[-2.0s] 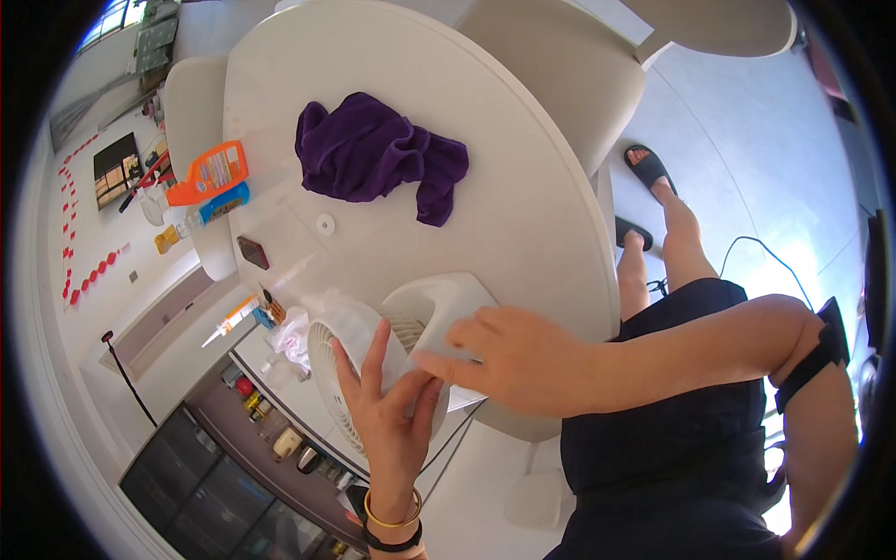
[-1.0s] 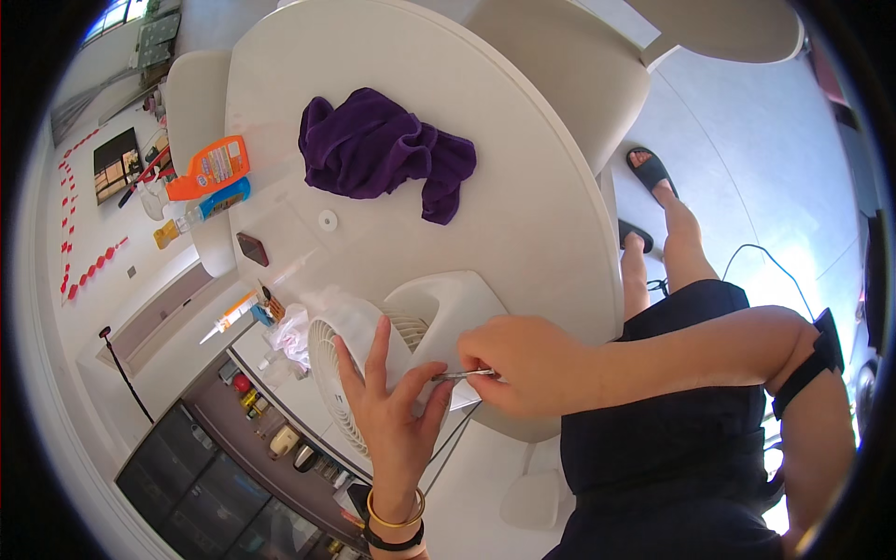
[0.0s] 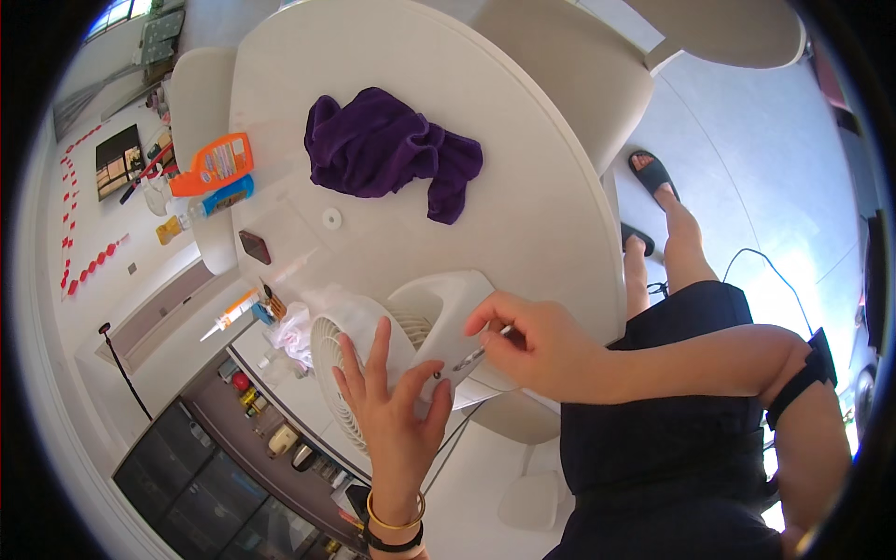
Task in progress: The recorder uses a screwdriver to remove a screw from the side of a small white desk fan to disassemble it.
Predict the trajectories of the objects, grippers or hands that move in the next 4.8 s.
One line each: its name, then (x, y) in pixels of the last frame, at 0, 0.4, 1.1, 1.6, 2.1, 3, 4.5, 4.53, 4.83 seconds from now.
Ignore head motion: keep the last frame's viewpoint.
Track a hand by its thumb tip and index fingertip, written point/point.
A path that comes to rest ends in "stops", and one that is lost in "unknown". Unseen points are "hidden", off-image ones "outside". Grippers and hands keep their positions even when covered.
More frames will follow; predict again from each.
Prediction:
small white desk fan: (396, 340) (397, 345) (383, 353) (379, 354) (384, 355) (374, 366) (372, 368) (372, 368) (374, 375)
small metal screwdriver tool: (473, 356) (473, 352) (483, 396) (474, 395) (471, 389) (438, 297) (389, 216) (386, 214) (382, 196)
left hand: (442, 388)/(437, 368) (450, 407)/(420, 363) (447, 402)/(413, 370) (444, 402)/(415, 369) (443, 400)/(419, 368) (451, 397)/(419, 366) (460, 410)/(399, 397) (459, 408)/(398, 395) (458, 415)/(402, 402)
right hand: (488, 343)/(479, 334) (482, 353)/(478, 345) (477, 379)/(454, 369) (478, 379)/(457, 372) (466, 372)/(452, 365) (454, 311)/(447, 305) (403, 213)/(397, 202) (405, 212)/(397, 201) (410, 195)/(403, 189)

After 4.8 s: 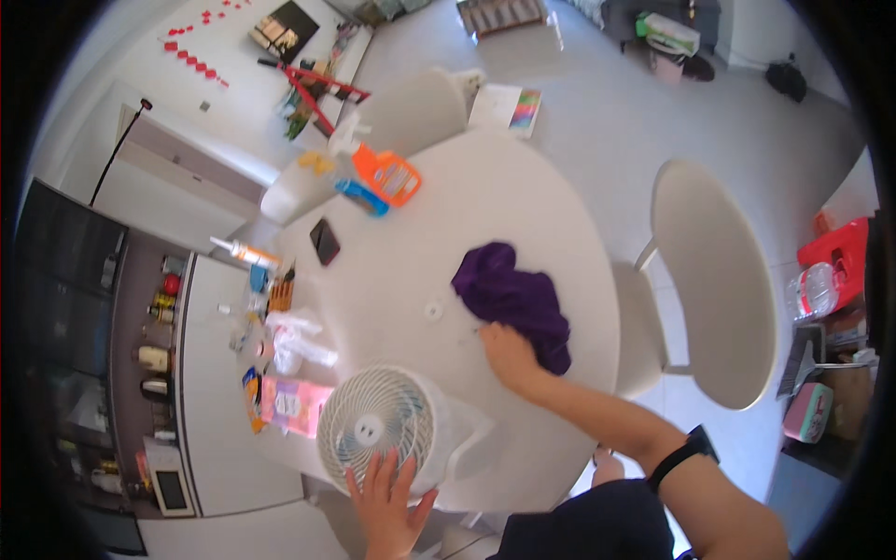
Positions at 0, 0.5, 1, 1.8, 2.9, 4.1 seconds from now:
small white desk fan: (396, 431) (399, 431) (397, 437) (395, 434) (368, 455) (413, 408)
left hand: (433, 494)/(409, 462) (386, 483)/(337, 457) (333, 485)/(366, 466) (394, 478)/(321, 450) (338, 447)/(319, 423) (513, 440)/(499, 430)
right hand: (489, 344)/(487, 336) (477, 459)/(471, 433) (457, 478)/(458, 442) (461, 464)/(454, 442) (390, 471)/(337, 420) (404, 451)/(372, 380)

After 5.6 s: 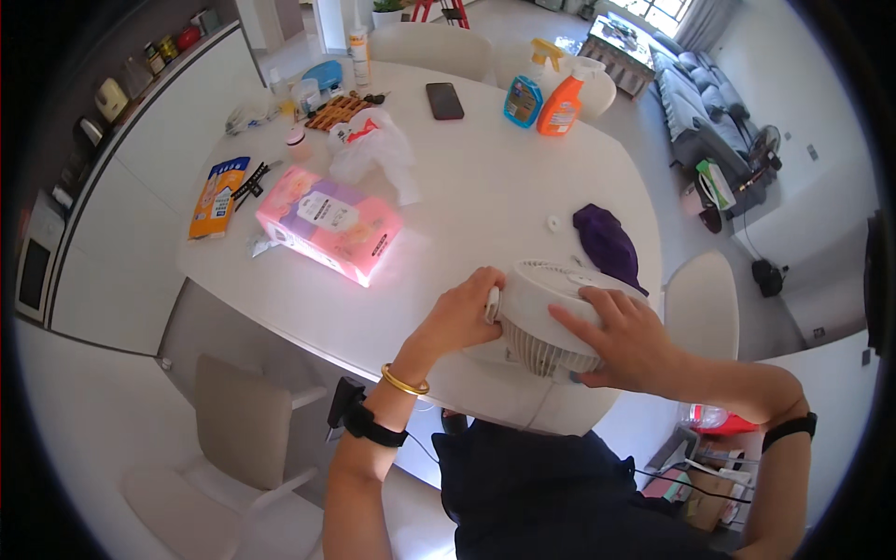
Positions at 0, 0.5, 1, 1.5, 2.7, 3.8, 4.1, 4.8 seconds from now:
small white desk fan: (557, 319) (552, 325) (550, 323) (544, 303) (532, 326) (583, 321) (578, 320) (574, 312)
left hand: (499, 325)/(500, 285) (495, 325)/(495, 284) (494, 333)/(494, 289) (491, 329)/(487, 285) (479, 320)/(471, 278) (540, 358)/(563, 277) (554, 364)/(580, 278) (536, 362)/(594, 285)
right hand: (588, 372)/(555, 309) (598, 362)/(566, 291) (602, 356)/(577, 285) (573, 325)/(556, 255) (573, 363)/(558, 305) (607, 335)/(616, 285) (588, 343)/(591, 300) (590, 346)/(589, 309)

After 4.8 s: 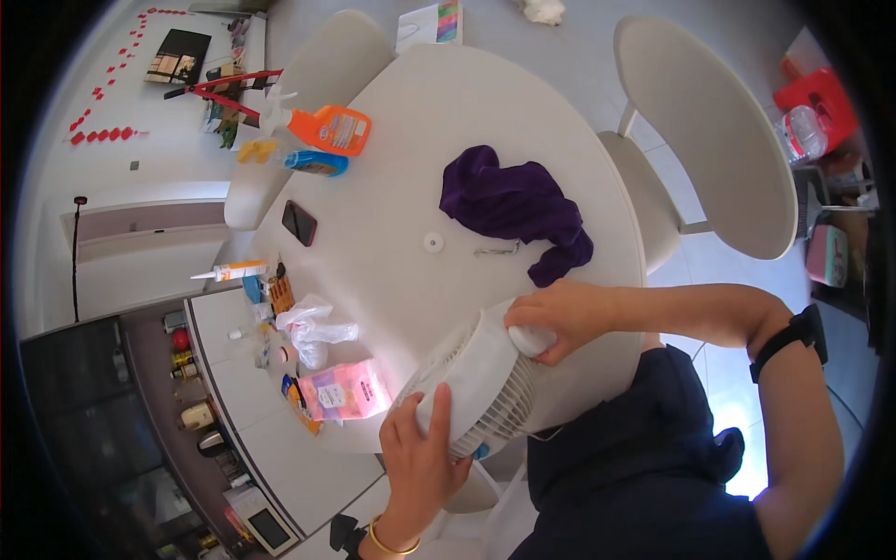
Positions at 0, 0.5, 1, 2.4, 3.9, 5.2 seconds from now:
round white plastic cap: hidden hidden hidden hidden (564, 308) (453, 237)
left hand: (461, 454)/(439, 387) (457, 454)/(440, 390) (472, 458)/(445, 415) (472, 457)/(436, 421) (469, 457)/(452, 411) (449, 469)/(434, 428)
right hand: (544, 358)/(512, 327) (544, 365)/(516, 337) (537, 375)/(509, 334) (536, 379)/(529, 346) (576, 323)/(565, 294) (520, 390)/(495, 355)

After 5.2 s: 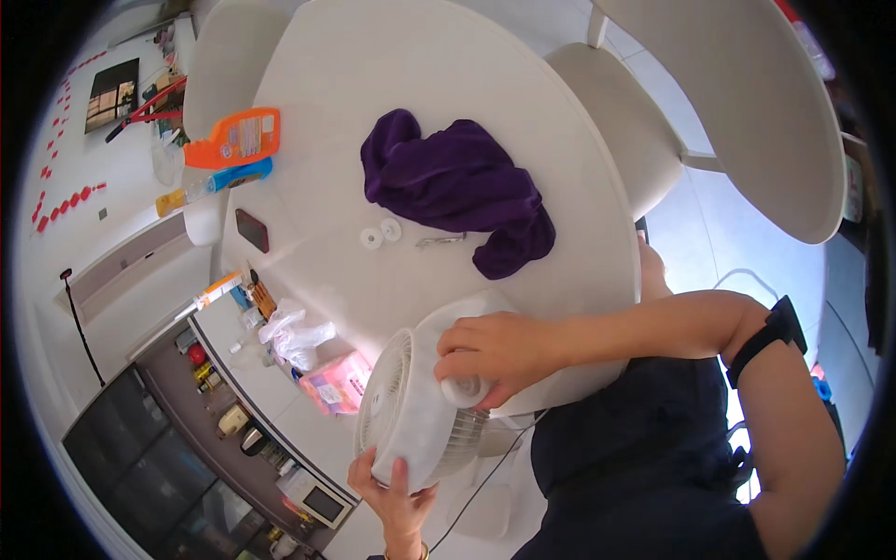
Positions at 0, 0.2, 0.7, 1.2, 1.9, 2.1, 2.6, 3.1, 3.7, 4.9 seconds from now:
small white desk fan: (423, 399) (421, 403) (404, 397) (383, 435) (404, 381) (398, 380) (377, 375) (378, 363) (394, 377) (429, 385)
left hand: (433, 473)/(398, 458) (430, 471)/(394, 448) (421, 451)/(399, 423) (407, 433)/(341, 419) (411, 351)/(372, 335) (410, 353)/(373, 337) (408, 360)/(361, 343) (408, 355)/(363, 334) (410, 352)/(375, 335) (458, 367)/(411, 337)
right hand: (484, 404)/(448, 377) (488, 397)/(450, 372) (512, 380)/(458, 349) (435, 443)/(345, 429) (430, 421)/(349, 418) (422, 417)/(344, 415) (381, 404)/(318, 397) (372, 392)/(312, 381) (408, 418)/(333, 422) (438, 440)/(377, 455)

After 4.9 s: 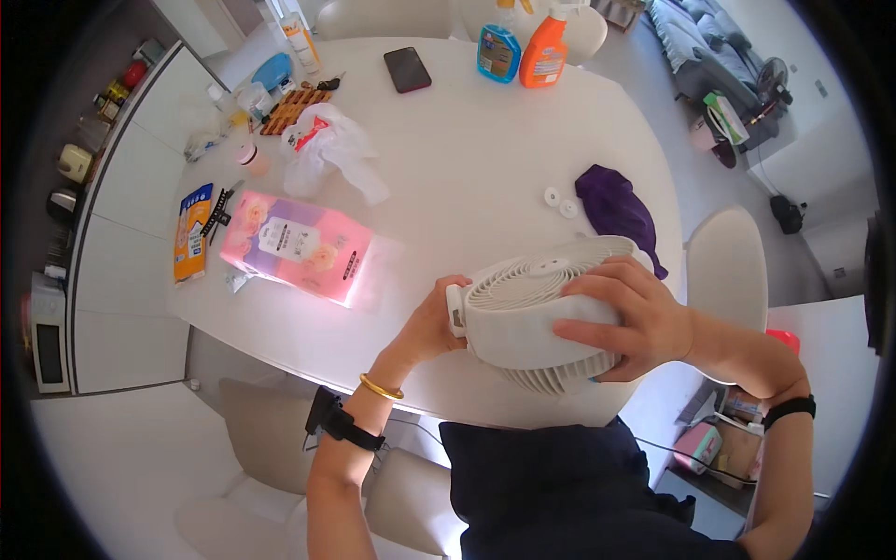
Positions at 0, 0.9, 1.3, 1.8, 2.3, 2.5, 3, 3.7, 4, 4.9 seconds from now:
small white desk fan: (546, 319) (589, 348) (584, 343) (579, 337) (556, 349) (537, 358) (551, 348) (537, 357) (567, 318) (616, 346)
left hand: (479, 345)/(466, 283) (421, 385)/(440, 363) (574, 314)/(592, 294) (566, 298)/(573, 284) (546, 276)/(543, 265) (542, 276)/(536, 268) (541, 278)/(537, 271) (536, 296)/(539, 283) (542, 256)/(534, 246) (547, 402)/(523, 375)
right hand: (595, 357)/(559, 326) (614, 457)/(583, 450) (587, 457)/(564, 447) (568, 445)/(548, 430) (583, 441)/(563, 454) (588, 418)/(568, 414) (587, 416)/(611, 334) (581, 404)/(582, 355) (620, 329)/(590, 299) (616, 325)/(570, 312)

